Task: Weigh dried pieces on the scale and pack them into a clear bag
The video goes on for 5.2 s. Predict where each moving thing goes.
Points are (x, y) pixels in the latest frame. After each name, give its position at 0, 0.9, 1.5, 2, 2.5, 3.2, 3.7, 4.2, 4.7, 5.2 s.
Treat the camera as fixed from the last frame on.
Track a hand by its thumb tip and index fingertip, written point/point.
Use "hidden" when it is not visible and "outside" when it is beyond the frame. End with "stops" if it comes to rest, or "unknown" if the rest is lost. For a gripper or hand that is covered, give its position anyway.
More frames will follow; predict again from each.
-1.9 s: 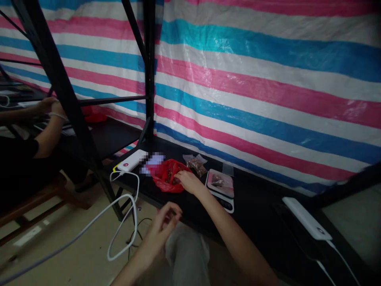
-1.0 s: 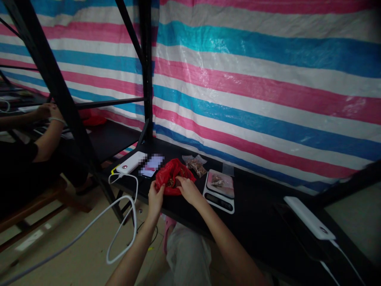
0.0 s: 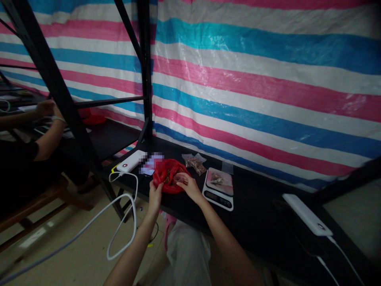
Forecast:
small clear plastic cup: (181, 180) (255, 188) (250, 179) (241, 168) (239, 166) (231, 178) (181, 176) (176, 182) (180, 180) (182, 182)
clear zip bag of dried pieces: (218, 180) (224, 181) (225, 178) (225, 176) (225, 175) (219, 181) stops
left hand: (161, 182)/(158, 179) (230, 186)/(233, 174) (233, 176)/(233, 172) (231, 173)/(233, 169) (231, 172)/(232, 169) (205, 167)/(208, 160) (169, 184)/(165, 183) (168, 187)/(165, 183) (163, 186)/(150, 171) (176, 188)/(166, 173)
right hand: (177, 183)/(177, 175) (251, 188)/(252, 181) (245, 181)/(246, 171) (241, 174)/(236, 163) (243, 169)/(234, 161) (230, 183)/(225, 171) (181, 180)/(178, 172) (178, 186)/(173, 179) (182, 182)/(179, 178) (184, 184)/(181, 180)

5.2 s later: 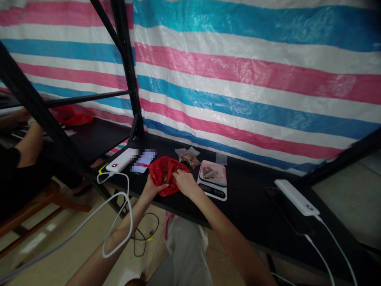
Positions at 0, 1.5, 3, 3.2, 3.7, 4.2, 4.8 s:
small clear plastic cup: (174, 177) (178, 178) (237, 172) (230, 159) (222, 154) (222, 155) (238, 181)
clear zip bag of dried pieces: (211, 173) (211, 173) hidden (214, 167) (212, 166) (210, 165) (216, 171)
right hand: (177, 179)/(173, 176) (175, 183)/(174, 173) (234, 174)/(236, 165) (229, 163)/(227, 153) (224, 159)/(216, 153) (225, 155)/(216, 150) (238, 183)/(238, 176)

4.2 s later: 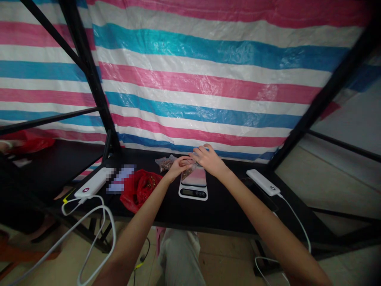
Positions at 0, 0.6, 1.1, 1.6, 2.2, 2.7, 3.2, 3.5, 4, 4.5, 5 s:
small clear plastic cup: (195, 158) (215, 178) (215, 179) (215, 179) (215, 179) (154, 189) (139, 195) (145, 194) (149, 192) (152, 192) (156, 187)
clear zip bag of dried pieces: (188, 169) (196, 174) (192, 176) stops
left hand: (192, 166)/(191, 159) (201, 176)/(203, 167) (180, 177)/(182, 173) (183, 184)/(186, 184) (177, 192)/(181, 194) (133, 194)/(126, 184) (131, 201)/(116, 195) (133, 199)/(130, 204) (138, 195)/(135, 195) (142, 194)/(137, 185) (141, 192)/(143, 188)
right hand: (197, 158)/(189, 154) (215, 181)/(215, 174) (215, 182)/(216, 175) (215, 182)/(215, 175) (214, 183)/(216, 176) (154, 194)/(154, 183) (137, 200)/(138, 189) (144, 200)/(145, 191) (149, 198)/(150, 189) (151, 198)/(152, 190) (154, 193)/(156, 189)

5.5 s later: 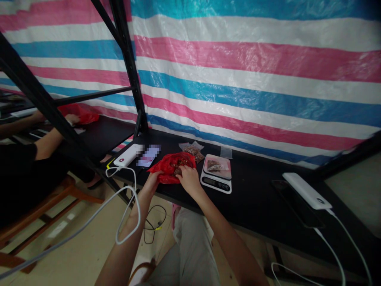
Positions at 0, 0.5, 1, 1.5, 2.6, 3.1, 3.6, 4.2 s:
small clear plastic cup: (179, 171) (179, 170) (210, 167) (251, 172) (236, 152) (231, 152) (243, 171) (248, 178)
clear zip bag of dried pieces: (215, 166) (215, 166) (215, 166) (223, 165) (223, 163) (221, 163) (217, 164) (216, 164)
left hand: (165, 172)/(164, 168) (161, 169)/(159, 165) (184, 167)/(179, 153) (228, 170)/(231, 161) (229, 164)/(231, 153) (228, 164)/(230, 156) (220, 165)/(225, 156) (203, 162)/(205, 162)
right hand: (177, 175)/(179, 168) (177, 173)/(178, 165) (207, 170)/(209, 161) (248, 175)/(250, 166) (238, 157)/(231, 147) (238, 155)/(227, 149) (243, 174)/(243, 165) (246, 179)/(249, 175)

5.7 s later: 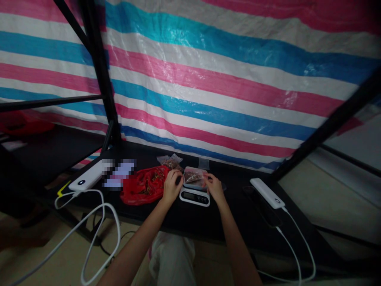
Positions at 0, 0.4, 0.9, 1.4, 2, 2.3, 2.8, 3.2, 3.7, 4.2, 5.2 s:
clear zip bag of dried pieces: (194, 178) (187, 175) (179, 184) (173, 181) (173, 176) (173, 177) (173, 178) (174, 180) stops
left hand: (182, 177)/(183, 177) (178, 175)/(179, 170) (177, 174)/(178, 176) (169, 171)/(171, 171) (165, 170)/(167, 170) (166, 170)/(167, 171) (168, 171)/(168, 171) (169, 172)/(169, 173) (169, 173)/(170, 174) (173, 173)/(173, 173) (173, 174)/(173, 175)
right hand: (203, 177)/(202, 176) (194, 176)/(193, 177) (187, 177)/(186, 173) (181, 174)/(183, 170) (180, 170)/(181, 168) (181, 170)/(184, 170) (180, 171)/(182, 168) (179, 173)/(182, 172) stops

